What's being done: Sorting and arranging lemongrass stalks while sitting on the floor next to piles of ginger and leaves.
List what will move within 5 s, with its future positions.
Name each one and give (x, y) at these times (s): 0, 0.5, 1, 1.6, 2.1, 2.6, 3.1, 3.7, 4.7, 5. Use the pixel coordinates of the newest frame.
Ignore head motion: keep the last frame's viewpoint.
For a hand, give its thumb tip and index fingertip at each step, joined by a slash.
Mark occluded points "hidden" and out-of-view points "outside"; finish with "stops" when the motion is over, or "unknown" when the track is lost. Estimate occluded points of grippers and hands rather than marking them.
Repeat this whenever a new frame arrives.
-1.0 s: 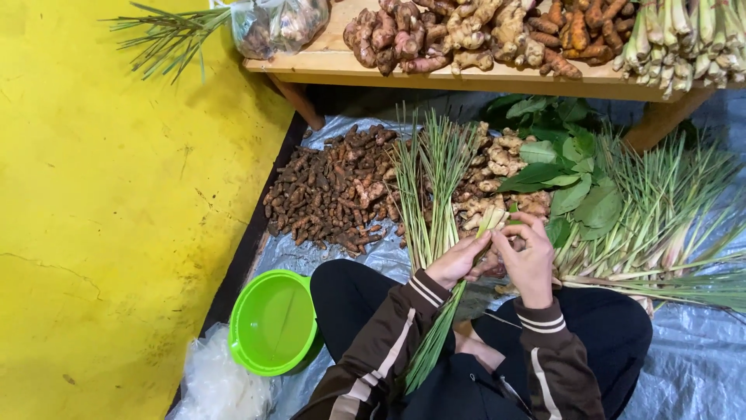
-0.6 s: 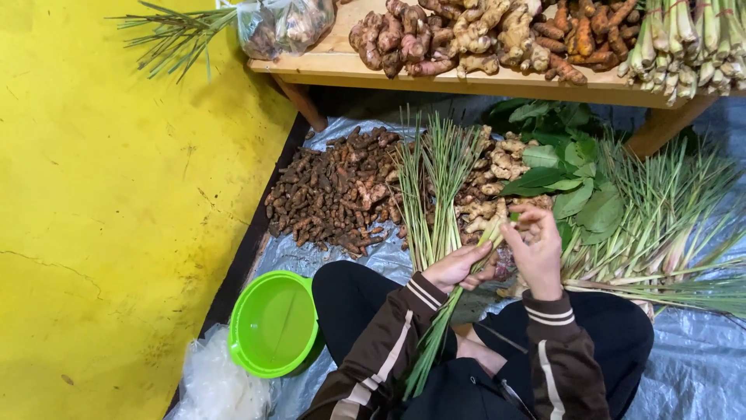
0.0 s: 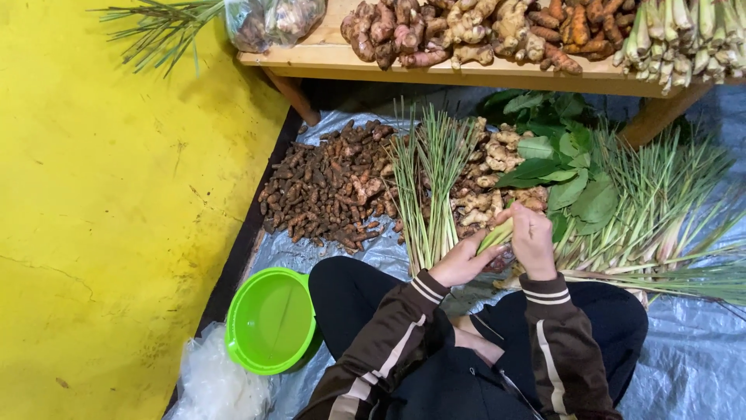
bunch of lemongrass stalks: (469, 266) (445, 282) (441, 280) (447, 285) (449, 284) (440, 275) (444, 267) (432, 238) (437, 172) (440, 166)
left hand: (502, 252)/(493, 253) (469, 225)/(472, 239) (466, 226)/(467, 239) (474, 233)/(475, 244) (485, 255)/(481, 250) (467, 230)/(463, 223) (465, 214)/(466, 211) (488, 239)/(484, 226) (482, 215)/(485, 203) (471, 204)/(478, 196)
right hand: (516, 206)/(497, 222) (491, 255)/(490, 250) (483, 253)/(489, 253) (509, 225)/(518, 218) (475, 249)/(479, 215) (491, 246)/(495, 258) (515, 224)/(504, 201) (500, 228)/(507, 217) (501, 248)/(504, 234) (504, 246)/(499, 234)

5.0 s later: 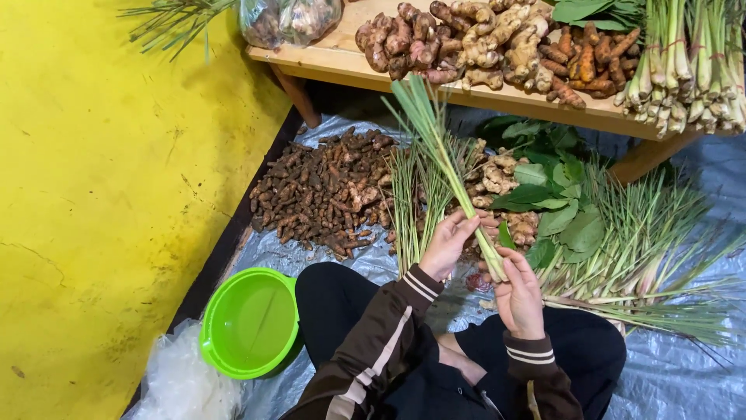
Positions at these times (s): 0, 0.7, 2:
bunch of lemongrass stalks: (451, 177) (476, 169) outside
left hand: (479, 217)/(486, 210) (488, 222)/(489, 204) (632, 152)/(650, 108)
right hand: (506, 261)/(501, 248) (511, 256)/(502, 242) (714, 99)/outside

